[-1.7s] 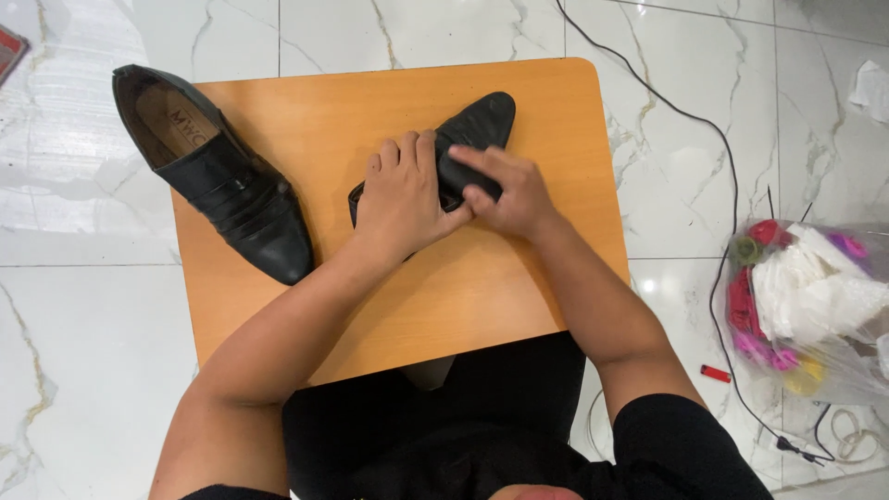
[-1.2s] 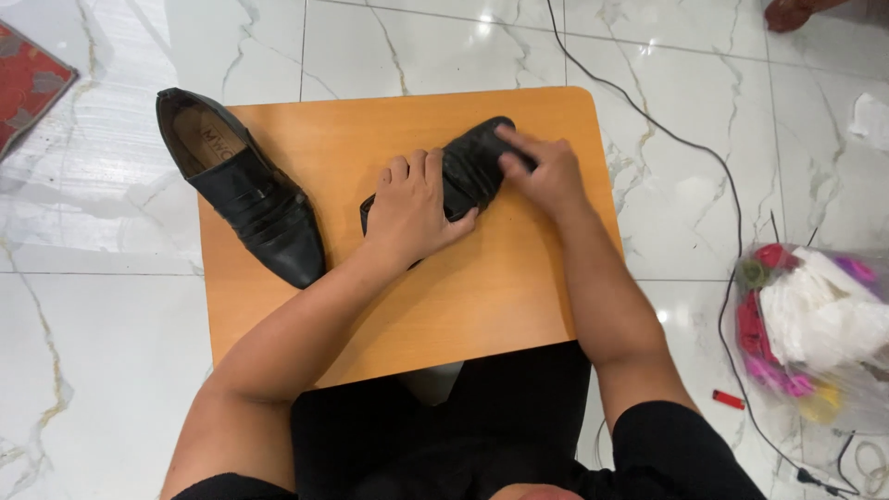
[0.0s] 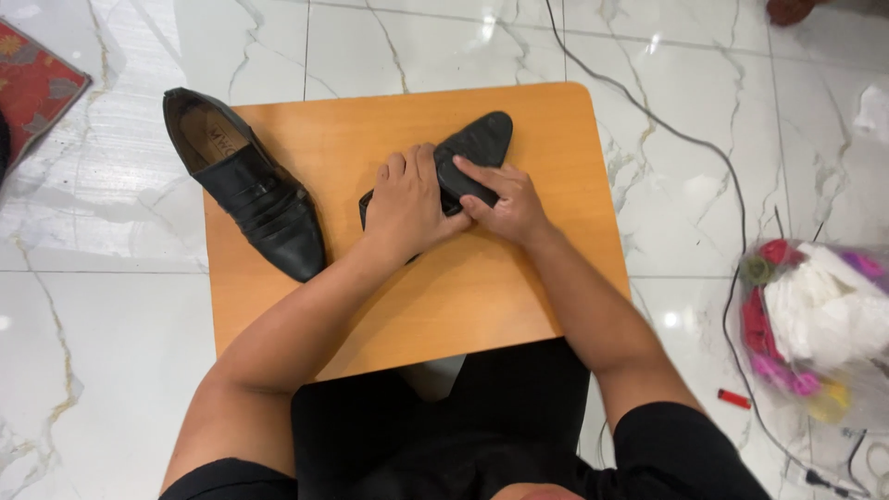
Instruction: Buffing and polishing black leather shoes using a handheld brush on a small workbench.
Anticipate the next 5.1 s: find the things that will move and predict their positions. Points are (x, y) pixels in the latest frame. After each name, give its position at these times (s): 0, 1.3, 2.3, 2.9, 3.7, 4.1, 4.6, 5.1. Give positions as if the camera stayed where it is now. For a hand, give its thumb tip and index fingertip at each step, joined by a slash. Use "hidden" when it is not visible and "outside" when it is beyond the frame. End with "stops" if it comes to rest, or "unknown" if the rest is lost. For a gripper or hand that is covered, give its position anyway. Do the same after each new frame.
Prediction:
black oval shoe brush: (468, 182) (475, 162) (480, 150) (502, 130) (499, 140) (463, 173) (499, 140) (462, 188)
left hand: (473, 212)/(429, 155) (438, 219)/(417, 182) (448, 226)/(413, 183) (449, 225)/(414, 184) (460, 216)/(406, 180) stops
right hand: (461, 199)/(456, 161) (475, 165)/(471, 133) (470, 163)/(464, 130) (499, 140)/(494, 106) (497, 152)/(498, 119) (460, 187)/(454, 155) (490, 140)/(485, 125) (457, 199)/(453, 177)

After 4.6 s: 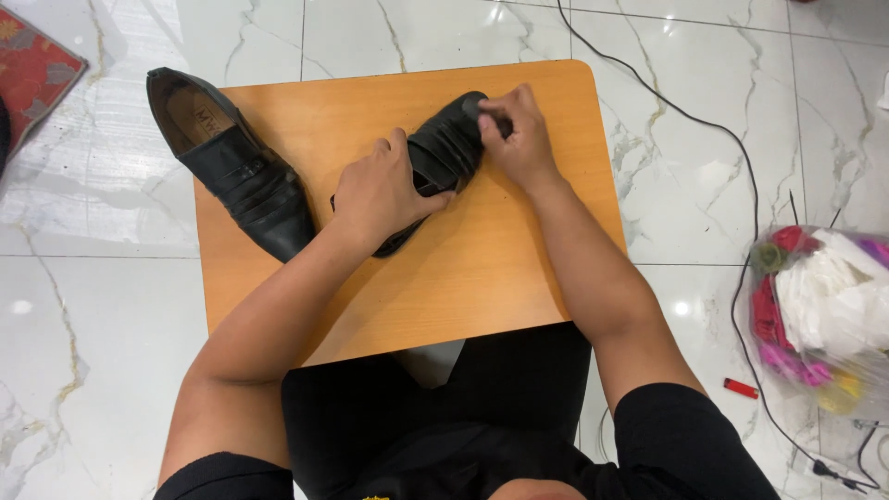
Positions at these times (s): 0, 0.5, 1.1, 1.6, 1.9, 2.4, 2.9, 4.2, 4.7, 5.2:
black oval shoe brush: (493, 119) (454, 170) (493, 112) (455, 171) (489, 121) (450, 195) (474, 150) (489, 128) (483, 132) (449, 155)
left hand: (446, 200)/(399, 164) (446, 201)/(401, 161) (456, 194)/(399, 158) (448, 203)/(401, 162) (448, 202)/(401, 162) (429, 207)/(401, 161) (449, 203)/(402, 161) stops
right hand: (483, 119)/(478, 103) (449, 182)/(445, 159) (486, 112)/(486, 105) (448, 184)/(445, 160) (477, 122)/(478, 106) (447, 212)/(441, 186) (464, 157)/(461, 138) (475, 125)/(482, 110) (470, 136)/(478, 106) (440, 171)/(438, 133)

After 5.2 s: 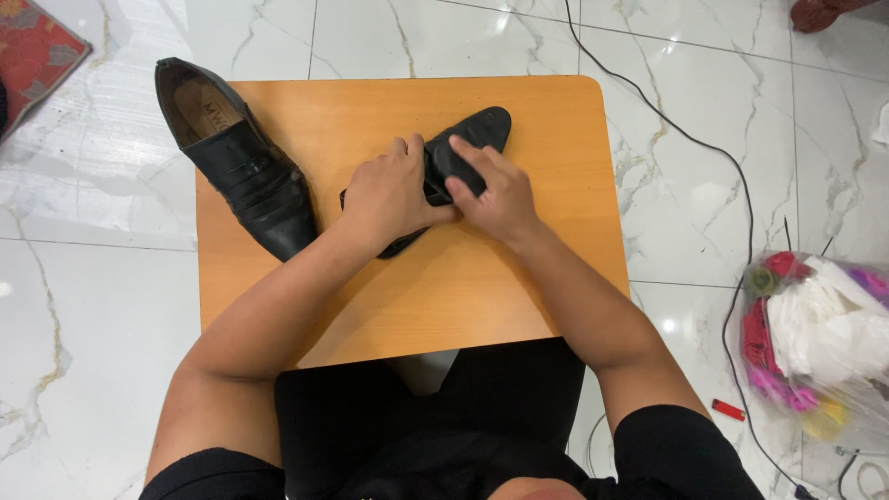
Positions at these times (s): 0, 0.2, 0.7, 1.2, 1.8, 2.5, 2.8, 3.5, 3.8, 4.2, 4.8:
black oval shoe brush: (461, 167) (488, 162) (517, 129) (494, 138) (472, 192) (468, 166) (511, 128) (493, 155) (459, 209) (457, 212) (481, 175)
left hand: (459, 218)/(413, 163) (454, 216)/(414, 166) (456, 217)/(414, 168) (467, 211)/(417, 163) (458, 220)/(416, 165) (455, 217)/(415, 165) (458, 216)/(415, 162) (457, 220)/(413, 165) (446, 222)/(415, 167) (437, 222)/(415, 168) (452, 215)/(415, 166)
right hand: (451, 182)/(451, 145) (485, 177)/(474, 143) (503, 131)/(505, 106) (488, 142)/(482, 112) (470, 210)/(456, 166) (461, 176)/(458, 139) (503, 130)/(501, 105) (485, 163)/(476, 131) (453, 218)/(445, 173) (451, 229)/(440, 183) (475, 196)/(472, 151)

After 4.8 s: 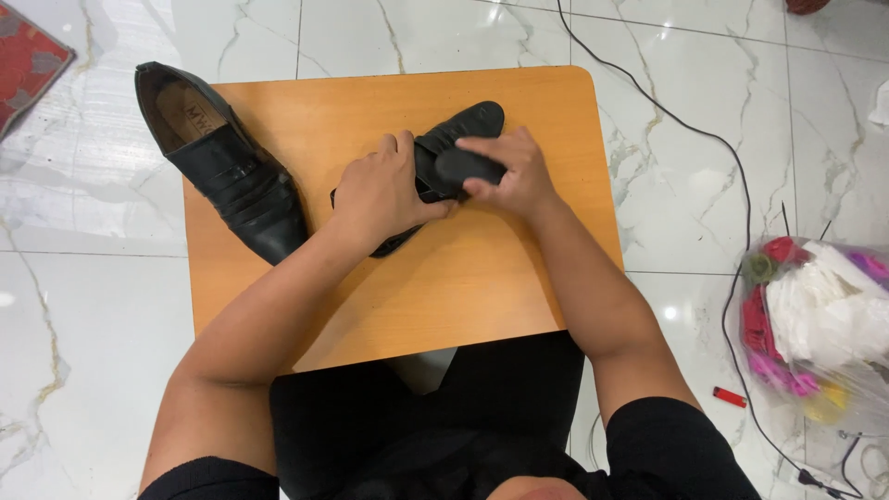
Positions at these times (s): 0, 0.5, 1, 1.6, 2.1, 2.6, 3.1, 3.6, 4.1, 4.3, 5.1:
black oval shoe brush: (471, 169) (454, 211) (464, 189) (449, 208) (449, 204) (512, 122) (541, 158) (541, 158) (541, 158) (541, 158) (485, 137)
black leather shoe: (424, 174) (426, 170) (425, 169) (426, 167) (426, 169) (429, 165) (427, 154) (426, 159) (425, 160) (426, 157) (432, 184)
left hand: (442, 212)/(403, 163) (418, 188)/(402, 160) (433, 198)/(405, 159) (402, 188)/(403, 158) (412, 198)/(402, 157) (455, 206)/(404, 157) (457, 186)/(405, 144) (452, 190)/(402, 147) (455, 188)/(405, 149) (457, 186)/(403, 152) (453, 212)/(410, 171)
right hand: (465, 191)/(461, 145) (446, 240)/(436, 188) (449, 218)/(455, 160) (435, 231)/(438, 181) (436, 233)/(439, 181) (497, 115)/(509, 109) outside outside outside outside (457, 131)/(489, 120)

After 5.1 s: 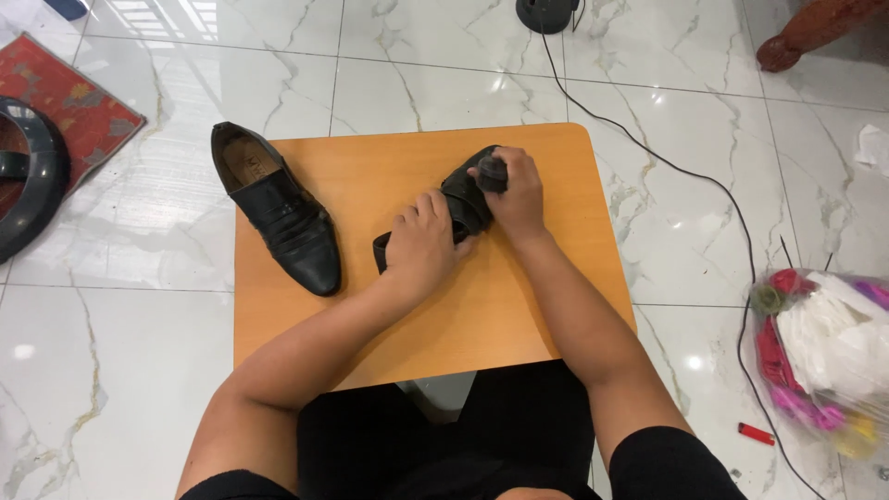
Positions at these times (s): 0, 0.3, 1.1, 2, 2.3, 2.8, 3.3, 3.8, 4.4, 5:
black oval shoe brush: (493, 175) (481, 179) (471, 177) (459, 201) (464, 191) (492, 162) (516, 147) (501, 151) stops
black leather shoe: (449, 214) (445, 207) (448, 204) (448, 206) (451, 205) (441, 202) (444, 201) (443, 193) stops
left hand: (468, 239)/(430, 203) (469, 236)/(424, 198) (479, 231)/(430, 199) (469, 230)/(432, 188) (479, 232)/(431, 196) (470, 228)/(424, 185) (469, 225)/(425, 181) (466, 217)/(427, 177) (463, 216)/(440, 182) (464, 214)/(443, 175)
right hand: (469, 169)/(497, 158) (464, 191)/(480, 148) (471, 191)/(487, 154) (469, 216)/(472, 176) (469, 206)/(477, 168) (482, 168)/(493, 138) (502, 147)/(518, 130) (495, 154)/(501, 133) (496, 150)/(494, 135) (495, 150)/(492, 140)

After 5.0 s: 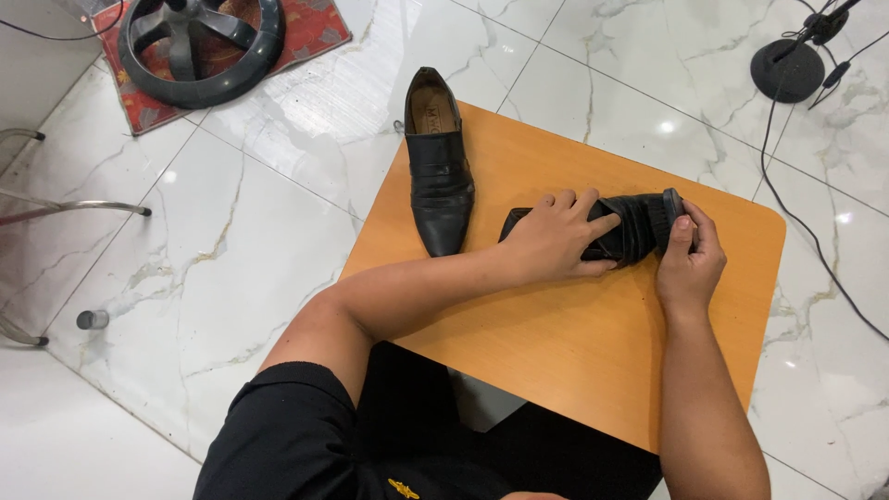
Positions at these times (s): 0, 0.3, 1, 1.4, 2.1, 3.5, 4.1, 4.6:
black oval shoe brush: (671, 221) (671, 219) (654, 230) (645, 234) (666, 227) (655, 228) (665, 223) (662, 228)
left hand: (612, 265)/(611, 217) (609, 266)/(611, 217) (607, 266)/(589, 217) (606, 267)/(596, 217) (612, 266)/(613, 204) (619, 259)/(611, 225) (625, 261)/(609, 226) (622, 263)/(608, 212)
right hand: (684, 218)/(681, 204) (685, 217)/(683, 205) (646, 235)/(663, 207) (644, 237)/(659, 210) (668, 226)/(675, 209) (646, 233)/(663, 207) (653, 224)/(675, 204) (648, 233)/(666, 210)

